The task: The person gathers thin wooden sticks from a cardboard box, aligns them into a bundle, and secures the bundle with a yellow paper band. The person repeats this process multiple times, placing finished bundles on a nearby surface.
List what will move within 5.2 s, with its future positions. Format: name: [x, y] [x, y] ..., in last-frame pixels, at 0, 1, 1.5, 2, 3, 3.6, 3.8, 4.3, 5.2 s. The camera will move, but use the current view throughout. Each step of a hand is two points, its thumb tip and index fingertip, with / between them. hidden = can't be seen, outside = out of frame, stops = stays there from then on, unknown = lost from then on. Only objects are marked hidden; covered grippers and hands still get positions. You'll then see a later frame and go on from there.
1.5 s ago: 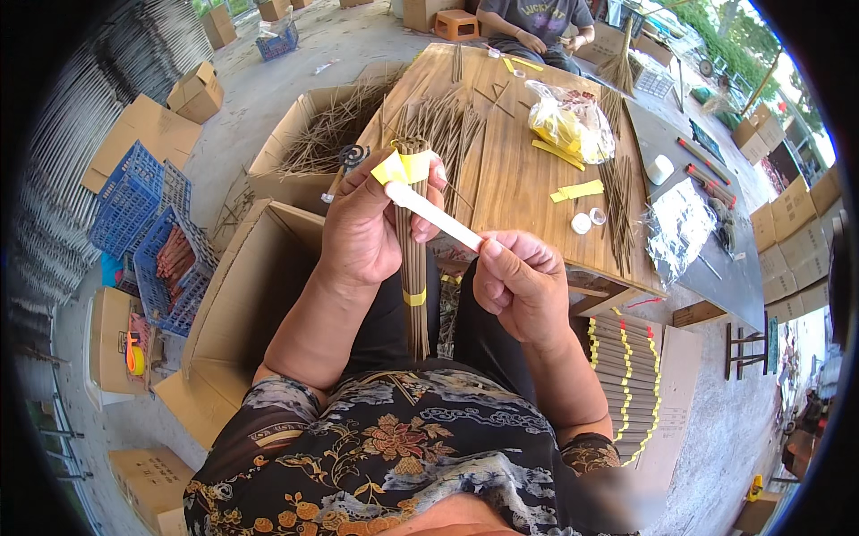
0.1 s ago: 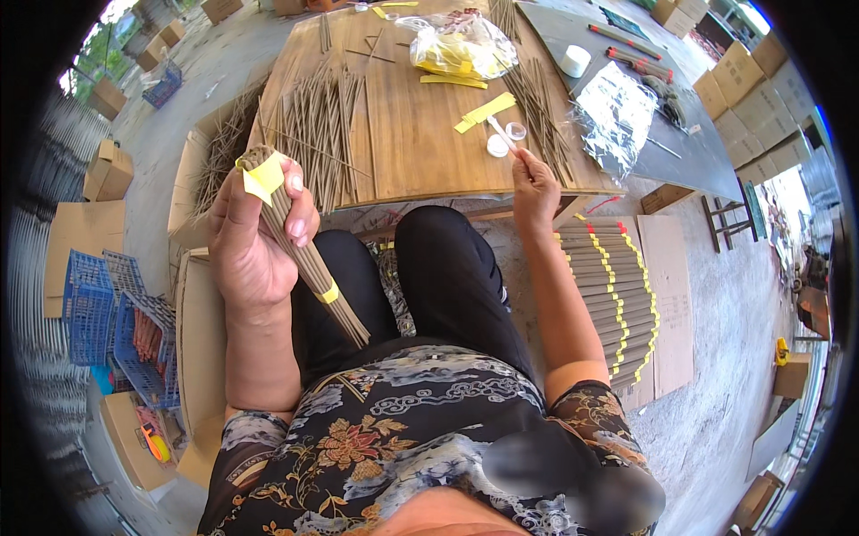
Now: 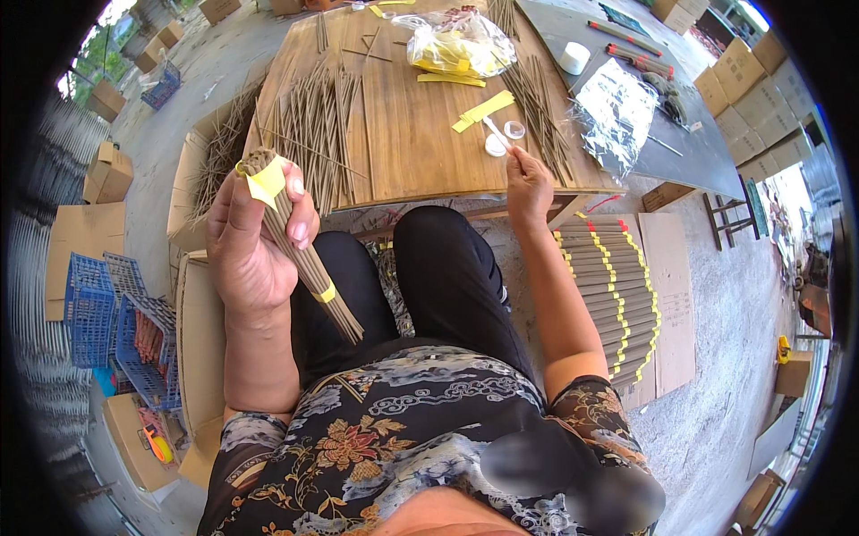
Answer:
bundle of thin brown sticks: [307, 261] [312, 283] [309, 284] [301, 253] [293, 256] [300, 274] [296, 290] [348, 171] [262, 258]
left hand: [232, 189]/[280, 167] [250, 226]/[290, 211] [279, 230]/[284, 224] [285, 207]/[290, 209] [254, 184]/[260, 183] [182, 170]/[204, 177] [164, 178]/[190, 210] [216, 159]/[212, 131] [168, 209]/[184, 211]
right hand: [512, 156]/[516, 148] [315, 305]/[299, 256] [308, 296]/[287, 256] [314, 282]/[302, 242] [301, 280]/[301, 236] [330, 316]/[349, 308] [327, 328]/[353, 325] [327, 203]/[328, 239] [289, 279]/[301, 243]

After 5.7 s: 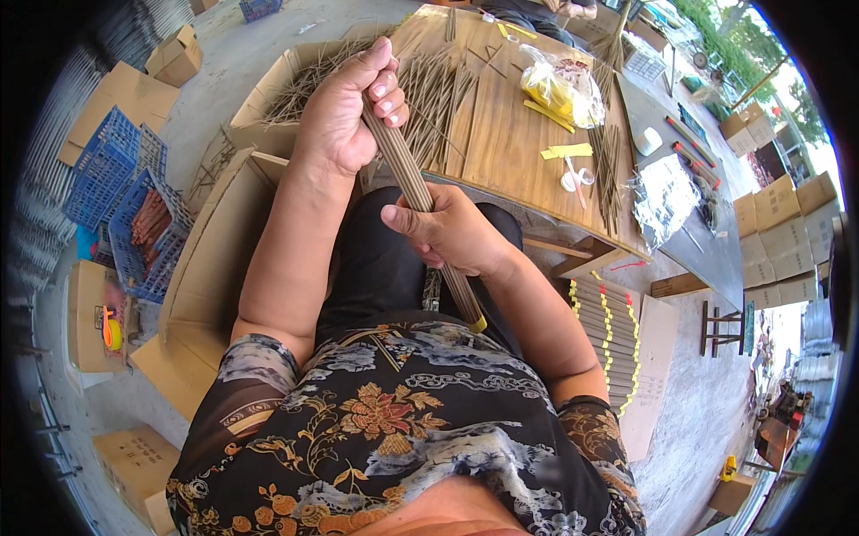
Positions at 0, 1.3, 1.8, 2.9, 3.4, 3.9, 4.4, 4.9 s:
bundle of thin brown sticks: [415, 190] [418, 126] [424, 120] [364, 306] [396, 281] [375, 247] [371, 227] [361, 235]
yellow paper strip: [564, 151] [564, 151] [564, 151] [564, 151] [564, 151] [564, 151] [528, 144] [509, 173]
left hand: [382, 42]/[389, 63] [457, 132]/[433, 106] [479, 108]/[465, 114] [420, 227]/[431, 261] [427, 226]/[436, 262] [418, 196]/[419, 225] [408, 182]/[410, 209] [405, 181]/[409, 207]
right hand: [389, 211]/[407, 230] [407, 169]/[414, 149] [388, 187]/[397, 146] [423, 215]/[429, 230] [436, 239]/[429, 233] [487, 152]/[491, 151] [482, 172]/[507, 151] [503, 204]/[500, 192]

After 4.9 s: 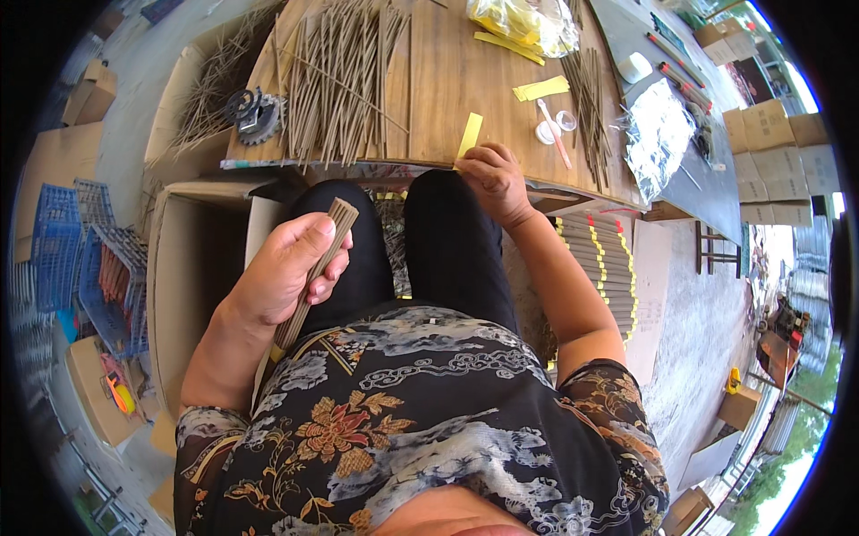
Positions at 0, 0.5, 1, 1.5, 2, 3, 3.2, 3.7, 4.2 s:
bundle of thin brown sticks: [298, 311] [299, 351] [302, 352] [305, 349] [324, 326] [353, 371] [363, 365] stops
yellow paper strip: [470, 137] [389, 267] [370, 313] [363, 304] [357, 292] [370, 302] [380, 299] [403, 334] [413, 351]
left hand: [329, 220]/[345, 247] [339, 252]/[357, 269] [340, 287]/[369, 278] [329, 281]/[363, 294] [329, 278]/[363, 289] [389, 318]/[379, 235] [397, 323]/[385, 245] [395, 334]/[401, 259] [391, 313]/[425, 277]
right hand: [468, 173]/[461, 161] [393, 260]/[382, 245] [353, 286]/[375, 297] [352, 289]/[372, 298] [357, 284]/[403, 257] [404, 327]/[395, 309] [413, 332]/[400, 312] [418, 342]/[403, 326] [424, 345]/[407, 335]

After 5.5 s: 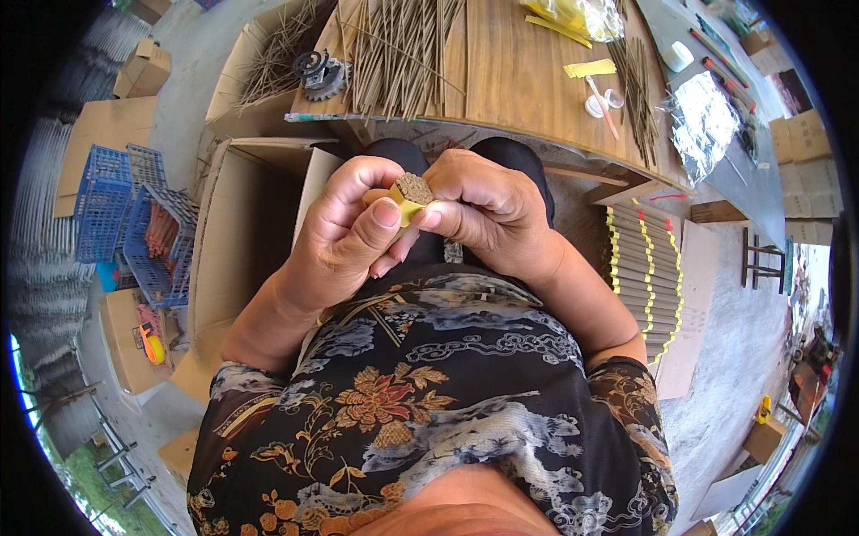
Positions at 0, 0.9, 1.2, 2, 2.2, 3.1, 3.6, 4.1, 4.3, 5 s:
bundle of thin brown sticks: [389, 228] [386, 280] [388, 280] [415, 218] [433, 183] [429, 162] [414, 163] [424, 130] [419, 138] [414, 152]
flat wooden glue spatula: [603, 107] [603, 107] [603, 107] [603, 107] [599, 102] [609, 114] [613, 109] [615, 76] [511, 50] [407, 64]
yellow paper strip: [407, 206] [415, 257] [418, 247] [440, 172] [455, 137] [458, 131] [438, 108] [405, 30] [387, 26] [369, 28]
left hand: [387, 207]/[411, 185] [390, 230]/[429, 243] [405, 227]/[432, 223] [435, 166]/[444, 169] [461, 135]/[455, 128] [467, 126]/[458, 120] [437, 100]/[440, 100] [368, 24]/[426, 25] [340, 20]/[415, 18] [333, 29]/[401, 22]
right hand: [417, 229]/[430, 210] [437, 279]/[441, 212] [430, 280]/[420, 209] [589, 96]/[598, 86] [603, 113]/[617, 124] [618, 118]/[614, 116] [631, 118]/[631, 121] [642, 110]/[633, 108] [582, 91]/[567, 81] [453, 137]/[460, 86]

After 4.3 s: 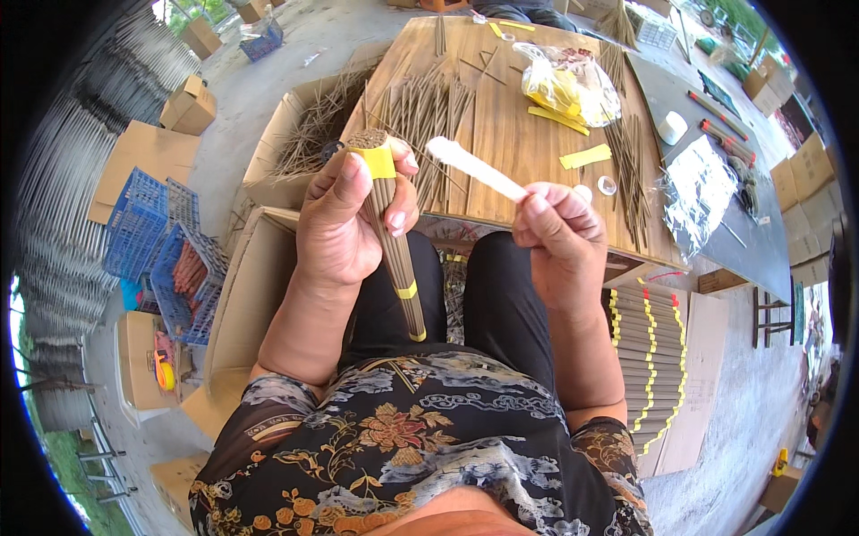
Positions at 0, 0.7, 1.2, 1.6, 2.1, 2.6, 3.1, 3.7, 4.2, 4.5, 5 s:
bundle of thin brown sticks: [397, 255] [387, 267] [388, 267] [392, 264] [404, 256] [434, 240] [456, 253] [400, 264] [385, 260] [376, 277] [352, 290]
flat wooden glue spatula: [481, 170] [395, 189] [394, 196] [381, 239] [409, 202] [586, 190] [584, 197] stops
yellow paper strip: [376, 162] [362, 164] [361, 163] [368, 157] [376, 158] [411, 158] [444, 169] [376, 208] [366, 203] [347, 176] [251, 139]
left hand: [340, 161]/[399, 151] [336, 166]/[387, 157] [334, 167]/[387, 155] [334, 156]/[393, 154] [347, 158]/[405, 152] [393, 149]/[421, 149] [422, 163]/[458, 170] [407, 199]/[399, 198] [401, 196]/[388, 187] [383, 199]/[380, 192] [248, 138]/[290, 137]
right hand: [540, 202]/[528, 194] [430, 249]/[432, 211] [431, 252]/[430, 215] [434, 271]/[426, 240] [451, 252]/[446, 216] [592, 210]/[598, 202] [452, 287]/[447, 211] [391, 269]/[402, 204] [393, 263]/[399, 215] [368, 289]/[382, 220] [398, 316]/[388, 308]

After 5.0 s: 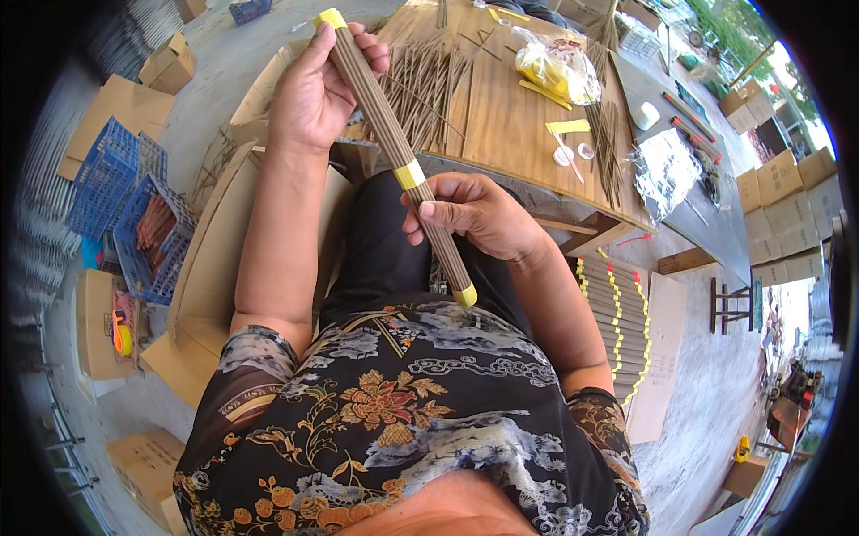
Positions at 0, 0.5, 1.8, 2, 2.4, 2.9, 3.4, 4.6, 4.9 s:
bundle of thin brown sticks: [401, 158] [507, 157] [588, 399] [585, 404] [585, 404] hidden hidden hidden hidden
yellow paper strip: [330, 20] outside hidden hidden hidden hidden hidden hidden hidden
left hand: [320, 23]/[358, 32] [482, 124]/[490, 107] [563, 162]/[556, 156] [537, 148]/[534, 151] [324, 152]/[325, 167] [283, 274]/[281, 275] [328, 294]/[325, 289] [340, 298]/[339, 302] [343, 299]/[343, 302]
right hand: [425, 206]/[409, 206] [493, 200]/[471, 188] [582, 384]/[583, 393] [582, 391]/[585, 394] [621, 338]/[625, 336] [570, 202]/[574, 198] [566, 193]/[570, 186] [563, 195]/[564, 192] [561, 194]/[561, 190]

